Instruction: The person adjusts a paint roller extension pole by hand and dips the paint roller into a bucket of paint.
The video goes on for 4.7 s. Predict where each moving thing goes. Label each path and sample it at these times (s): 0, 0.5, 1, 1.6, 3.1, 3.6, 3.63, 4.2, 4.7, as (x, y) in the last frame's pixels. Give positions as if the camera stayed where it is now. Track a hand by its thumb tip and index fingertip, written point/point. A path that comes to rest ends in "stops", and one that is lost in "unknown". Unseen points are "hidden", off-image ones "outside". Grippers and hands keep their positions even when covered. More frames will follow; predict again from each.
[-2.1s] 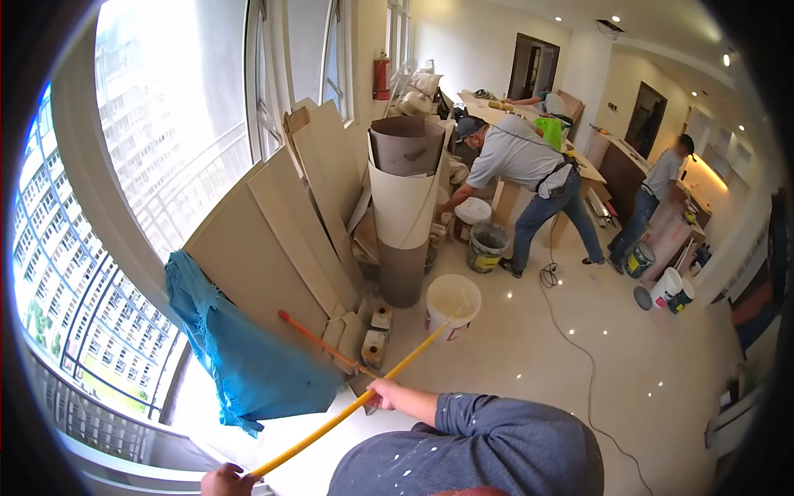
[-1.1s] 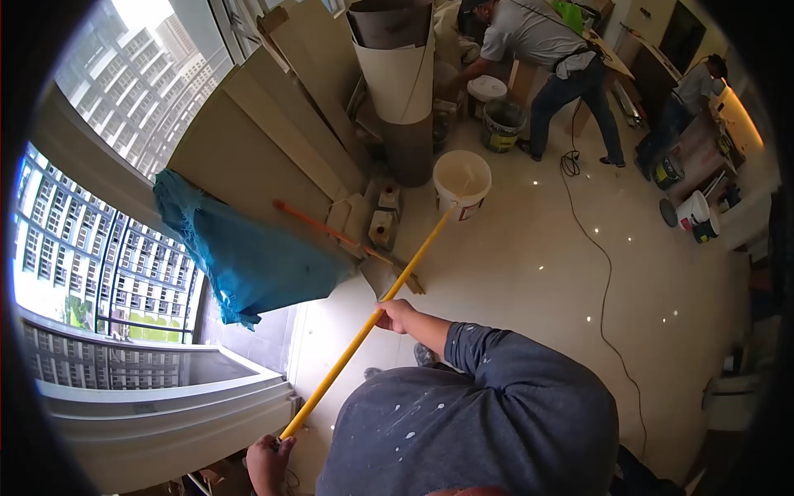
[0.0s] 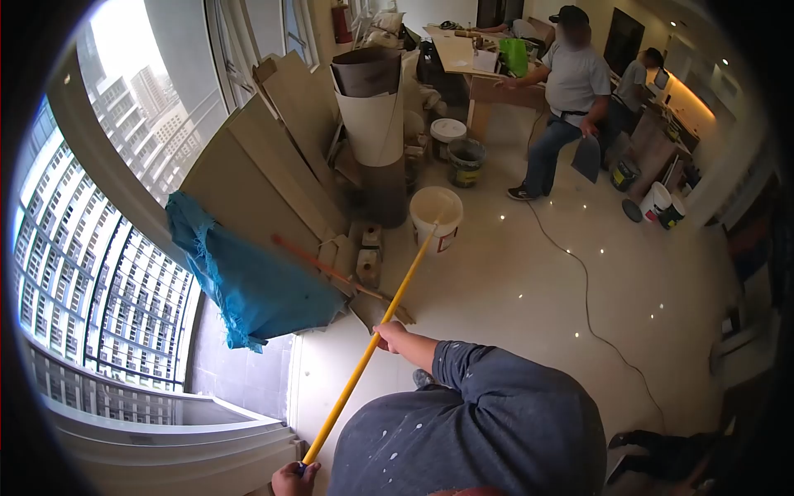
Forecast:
paint roller on yellow extension pole: (378, 335) (369, 357) (278, 355) hidden hidden hidden hidden hidden hidden
left hand: (316, 464)/(306, 472) (311, 483)/(300, 484) unknown

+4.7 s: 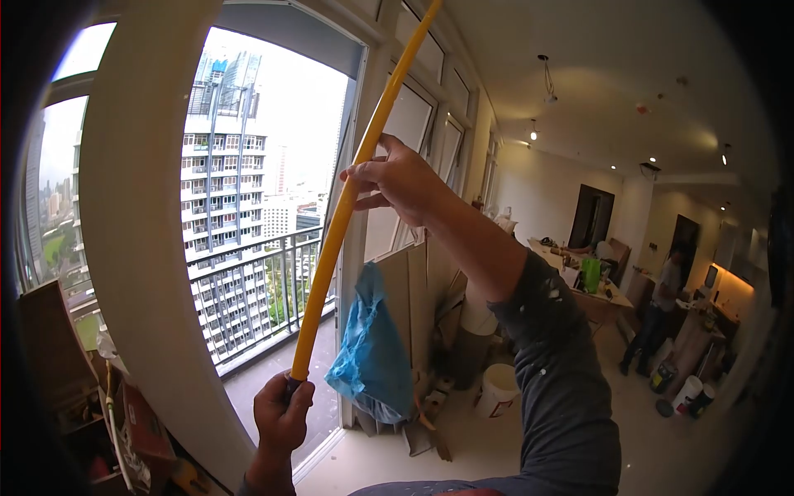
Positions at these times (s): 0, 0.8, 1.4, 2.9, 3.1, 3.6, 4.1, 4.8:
paint roller on yellow extension pole: (356, 176) (420, 151) (374, 179) (362, 173) (380, 160) (403, 145) (354, 169) (265, 192)
left hand: (307, 385)/(307, 380) (381, 270)/(377, 274) (328, 363)/(327, 356) (311, 343)/(315, 348) (331, 306)/(334, 312) (358, 264)/(358, 268) (300, 340)/(306, 343) (236, 435)/(245, 429)
right hand: (352, 169)/(364, 144) (417, 131)/(415, 131) (360, 179)/(369, 167) (359, 144)/(361, 143) (380, 127)/(380, 130) (395, 123)/(397, 127) (340, 157)/(349, 150) (242, 276)/(268, 190)

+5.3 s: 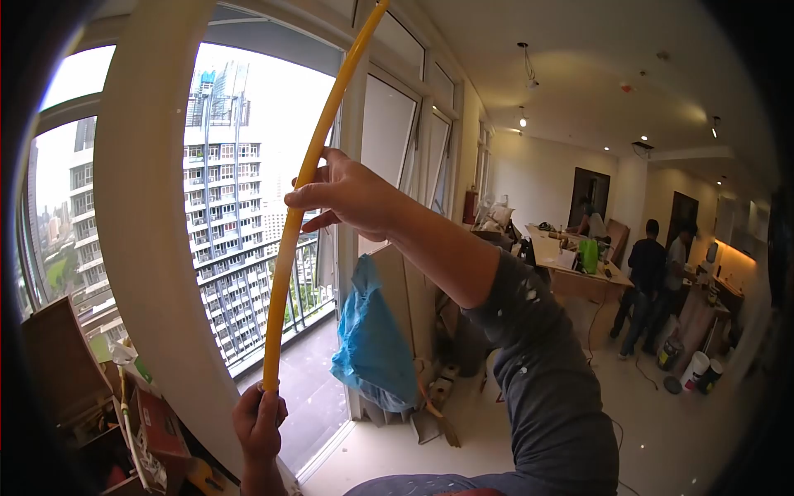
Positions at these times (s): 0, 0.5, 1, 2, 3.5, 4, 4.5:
paint roller on yellow extension pole: (306, 177) (386, 155) (426, 149) (318, 178) (474, 384) (487, 374) (479, 356)
left hand: (268, 391)/(277, 386) (339, 315)/(342, 317) (392, 254)/(393, 261) (281, 386)/(286, 377) (409, 453)/(395, 447) (444, 416)/(433, 413) (437, 368)/(433, 367)
right hand: (287, 199)/(306, 164) (377, 141)/(378, 138) (417, 129)/(414, 131) (292, 209)/(315, 167) (454, 395)/(453, 397) (466, 389)/(464, 392) (462, 369)/(461, 372)

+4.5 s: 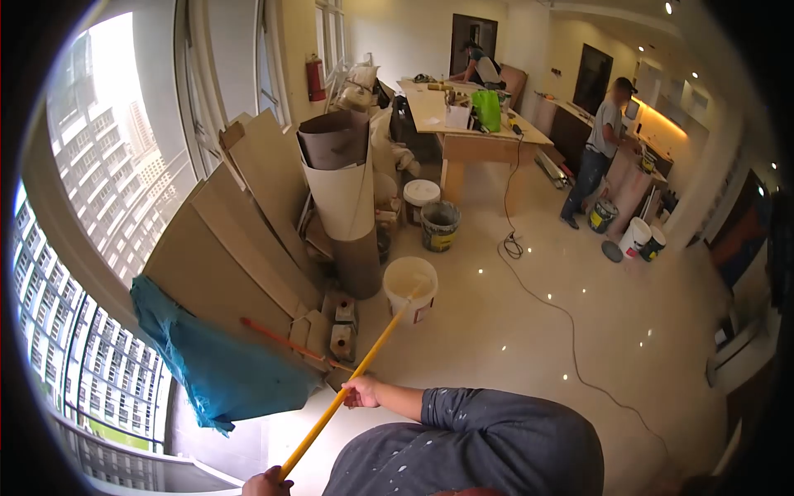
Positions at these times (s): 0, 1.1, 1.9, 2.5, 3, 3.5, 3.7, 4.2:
paint roller on yellow extension pole: (352, 379) (322, 262) (326, 269) (334, 286) (332, 316) (332, 344) (320, 374) (344, 423)
left hand: (287, 483)/(282, 478) (298, 226)/(293, 218) (295, 239)/(286, 233) (257, 296)/(242, 286) unknown
right hand: (340, 384)/(341, 388) (365, 271)/(363, 276) (368, 274)/(364, 278) (354, 288)/(352, 294) unknown

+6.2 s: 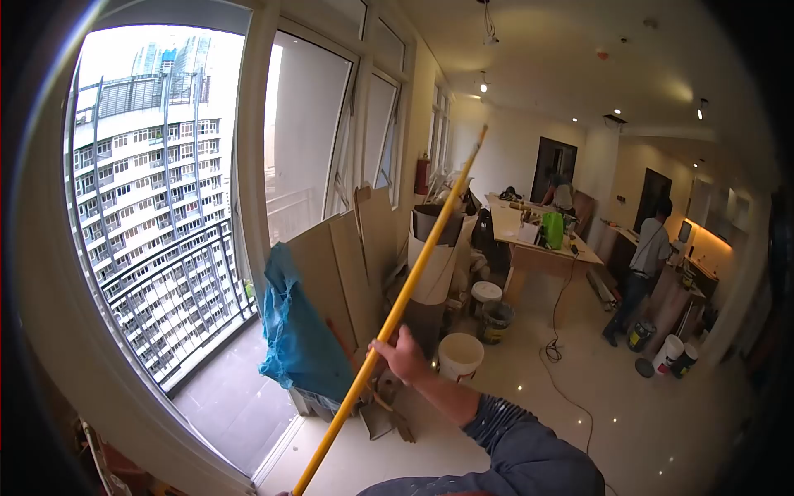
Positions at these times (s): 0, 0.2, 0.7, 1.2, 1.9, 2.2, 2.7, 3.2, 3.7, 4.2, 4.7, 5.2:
paint roller on yellow extension pole: (399, 308) (376, 257) (290, 194) (284, 170) (333, 141) (288, 144) (141, 208) (82, 256) (125, 192) (269, 114) (306, 125) (210, 192)
left hand: outside (318, 483)/(312, 478) (298, 456)/(288, 444) (295, 419)/(286, 409) (316, 326)/(310, 327) (278, 373)/(276, 369) (223, 477)/(218, 465) outside (210, 493)/(207, 479) (245, 367)/(248, 366) (279, 335)/(278, 332) (240, 443)/(238, 431)
right hand: (374, 331)/(383, 324) (365, 271)/(374, 258) (293, 126)/(329, 90) (290, 91)/(327, 67) (325, 104)/(336, 100) (269, 120)/(304, 97) (84, 241)/(159, 132) unknown

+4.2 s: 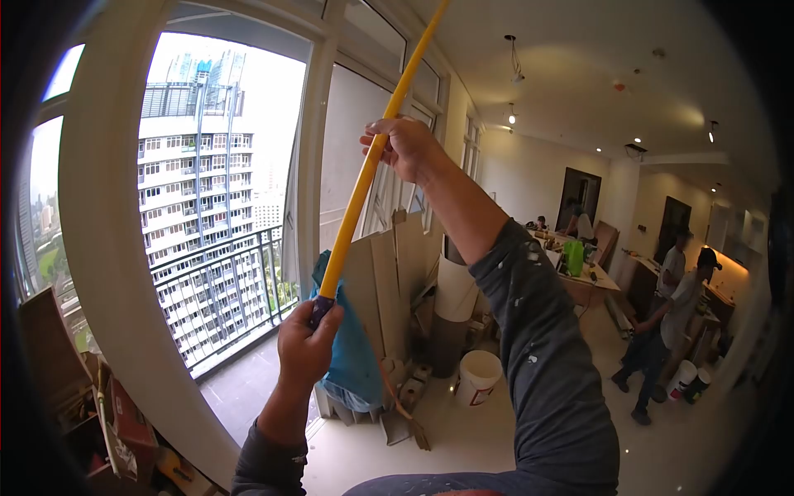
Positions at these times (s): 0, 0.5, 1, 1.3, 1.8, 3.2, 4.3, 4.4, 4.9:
paint roller on yellow extension pole: (377, 146) (390, 155) (332, 189) (288, 199) (241, 213) (366, 151) (254, 213) (260, 212) (338, 187)
left hand: (337, 311)/(335, 315) (356, 299)/(352, 299) (305, 386)/(305, 378) (280, 431)/(278, 419) (248, 443)/(247, 432) (328, 286)/(327, 289) (253, 461)/(251, 447) (254, 459)/(254, 446) (300, 412)/(300, 398)
right hand: (369, 127)/(374, 125) (375, 158)/(385, 148) (304, 236)/(333, 185) (241, 304)/(284, 210) (202, 291)/(244, 211) (355, 145)/(363, 138) (218, 336)/(247, 226) (226, 324)/(257, 217) (321, 213)/(343, 165)

